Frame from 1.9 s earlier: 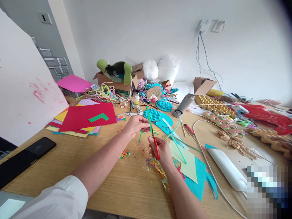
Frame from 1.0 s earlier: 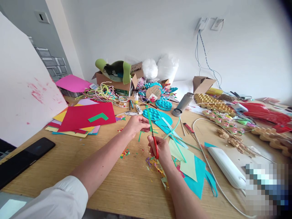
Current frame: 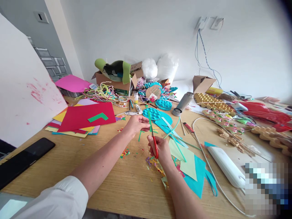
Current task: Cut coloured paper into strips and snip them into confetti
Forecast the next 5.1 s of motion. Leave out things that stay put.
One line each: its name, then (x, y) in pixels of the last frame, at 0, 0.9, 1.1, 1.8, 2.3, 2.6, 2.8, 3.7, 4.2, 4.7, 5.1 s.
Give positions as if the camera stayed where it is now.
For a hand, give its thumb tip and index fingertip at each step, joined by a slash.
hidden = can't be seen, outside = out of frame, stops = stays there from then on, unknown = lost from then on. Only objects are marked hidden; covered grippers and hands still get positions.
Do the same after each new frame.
red-handled scissors: (155, 143) (155, 143) (155, 143) (155, 143) (159, 139) (161, 138) (161, 138) (162, 138) (162, 138) (160, 139) (157, 140)
green paper strip: (150, 120) (150, 122) (150, 122) (150, 123) (152, 127) stops
right hand: (146, 136)/(150, 146) (146, 136)/(150, 146) (146, 137)/(149, 146) (146, 136)/(151, 146) (150, 134)/(153, 142) (152, 134)/(154, 142) (151, 135)/(154, 142) (154, 133)/(153, 143) (153, 134)/(153, 143) (157, 133)/(150, 140) (153, 133)/(147, 142)

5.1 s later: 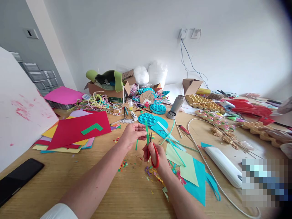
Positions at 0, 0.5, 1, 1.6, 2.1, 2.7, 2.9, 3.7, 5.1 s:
right hand: (149, 141)/(144, 151) (146, 143)/(143, 152) (143, 144)/(144, 153) stops

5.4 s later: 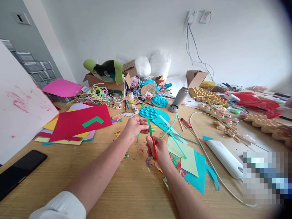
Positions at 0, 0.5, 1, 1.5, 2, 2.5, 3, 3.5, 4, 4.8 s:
red-handled scissors: (154, 143) (154, 143) (157, 139) (161, 138) (162, 137) (163, 138) (165, 137) (161, 139) (153, 143) (152, 144)
left hand: (149, 127)/(148, 121) (149, 127)/(148, 121) (148, 125)/(146, 119) (151, 128)/(149, 121) (148, 122)/(144, 117) (150, 125)/(146, 118) (150, 124)/(148, 119) (148, 124)/(149, 118) (149, 127)/(146, 120) (147, 128)/(144, 121)
right hand: (144, 137)/(148, 147) (144, 138)/(148, 147) (148, 135)/(150, 140) (150, 136)/(152, 136) (152, 134)/(152, 135) (153, 134)/(155, 134) (156, 133)/(157, 133) (156, 130)/(151, 139) (150, 135)/(144, 145) (142, 140)/(147, 148)

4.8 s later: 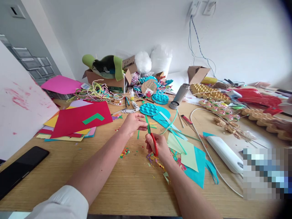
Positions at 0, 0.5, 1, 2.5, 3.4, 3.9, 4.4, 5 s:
red-handled scissors: (153, 141) (153, 140) (153, 140) (149, 140) (137, 128) (140, 128) (141, 134) (146, 169)
green paper strip: (148, 125) (147, 125) (148, 125) (131, 133) (119, 127) (124, 128) (129, 136) (129, 152)
left hand: (148, 124)/(145, 117) (149, 125)/(145, 118) (148, 125)/(145, 118) (132, 132)/(129, 124) (119, 127)/(117, 125) (121, 129)/(119, 125) (133, 140)/(132, 140) (139, 146)/(138, 145)
right hand: (143, 136)/(148, 144) (142, 136)/(147, 144) (143, 136)/(148, 145) (137, 139)/(139, 139) (124, 128)/(129, 128) (129, 126)/(134, 126) (128, 135)/(133, 135) (136, 159)/(136, 173)

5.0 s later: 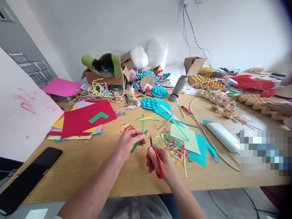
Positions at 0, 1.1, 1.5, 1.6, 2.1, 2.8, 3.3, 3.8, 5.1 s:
red-handled scissors: (156, 155) (157, 158) (157, 158) (157, 158) (158, 160) (160, 160) (162, 159) (168, 147) (138, 120)
green paper strip: (138, 142) (143, 149) (143, 149) (143, 150) (143, 152) (144, 152) (144, 152) (128, 144) (118, 121)
left hand: (148, 136)/(146, 135) (153, 140)/(150, 141) (152, 141)/(151, 142) (152, 141)/(151, 143) (153, 141)/(152, 144) (154, 142)/(154, 144) (154, 142)/(153, 145) (138, 137)/(136, 137) (122, 123)/(126, 126)
right hand: (146, 147)/(147, 160) (145, 153)/(150, 163) (145, 153)/(151, 164) (145, 153)/(151, 164) (146, 154)/(154, 166) (148, 152)/(155, 165) (151, 149)/(156, 166) (168, 134)/(159, 146) (128, 120)/(131, 119)

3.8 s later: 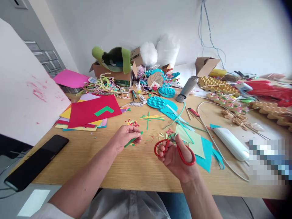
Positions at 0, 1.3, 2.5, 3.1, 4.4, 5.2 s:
red-handled scissors: (174, 147) (145, 117) (137, 131) stops
green paper strip: (133, 140) (124, 116) (121, 119) (121, 119) (120, 121) (120, 121)
left hand: (143, 134)/(141, 133) (129, 118)/(132, 121) (128, 119)/(127, 120) (128, 119)/(127, 120) stops
right hand: (175, 134)/(164, 145) (134, 116)/(137, 115) (127, 129)/(133, 138) (126, 130)/(134, 138) (127, 128)/(132, 138) (127, 127)/(133, 138)

